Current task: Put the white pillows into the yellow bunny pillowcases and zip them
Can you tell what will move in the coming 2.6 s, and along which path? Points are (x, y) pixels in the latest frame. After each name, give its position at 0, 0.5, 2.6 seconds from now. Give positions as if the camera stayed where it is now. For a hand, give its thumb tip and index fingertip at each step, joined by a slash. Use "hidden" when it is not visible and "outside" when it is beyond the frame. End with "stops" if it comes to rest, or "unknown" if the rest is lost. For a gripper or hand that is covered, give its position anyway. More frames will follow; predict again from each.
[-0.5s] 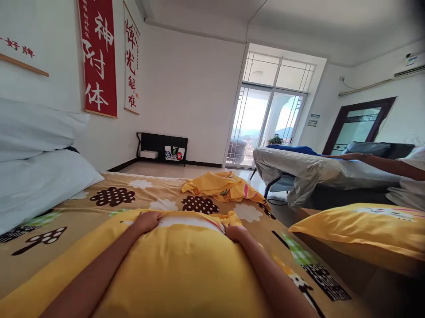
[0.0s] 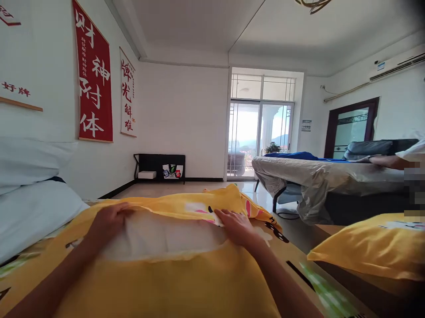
white pillow in yellow bunny pillowcase: (166, 265) (181, 265) (147, 316)
right hand: (227, 221)/(214, 210) (231, 231)/(222, 225) (221, 241)/(214, 235)

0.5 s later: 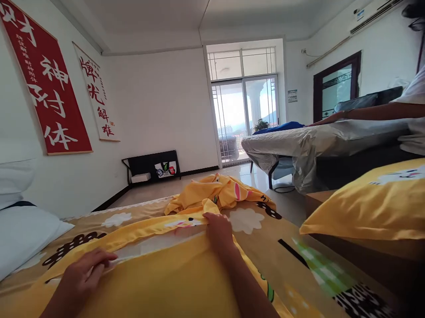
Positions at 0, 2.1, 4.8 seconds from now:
white pillow in yellow bunny pillowcase: (156, 276) outside (159, 315)
right hand: (214, 224)/(205, 218) (203, 237)/(196, 231) (212, 235)/(206, 221)

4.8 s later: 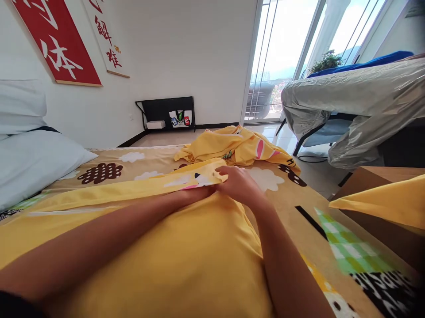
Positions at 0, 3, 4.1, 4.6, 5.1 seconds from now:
white pillow in yellow bunny pillowcase: (156, 238) (39, 269) (69, 221) (68, 211) (61, 238)

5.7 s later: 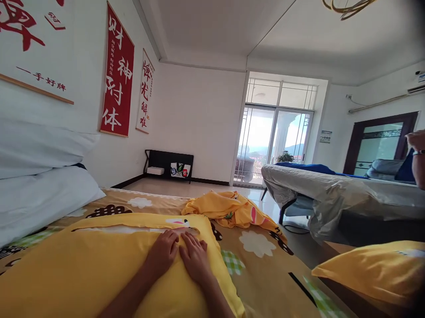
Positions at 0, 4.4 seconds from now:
white pillow in yellow bunny pillowcase: (123, 263) (97, 301)
left hand: (173, 242)/(178, 241) (71, 212)/(16, 225)
right hand: (183, 245)/(180, 235) (219, 236)/(221, 223)

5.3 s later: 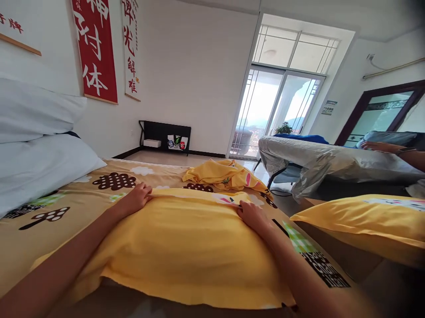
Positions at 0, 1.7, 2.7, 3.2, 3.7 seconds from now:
white pillow in yellow bunny pillowcase: (186, 243) (155, 252) (167, 246) (164, 239) hidden
left hand: (151, 195)/(149, 197) (167, 217)/(162, 222) (132, 200)/(130, 201) (94, 186)/(91, 189) unknown
right hand: (241, 208)/(242, 210) (236, 291)/(227, 274) (261, 263)/(254, 263) (260, 267)/(264, 276) unknown

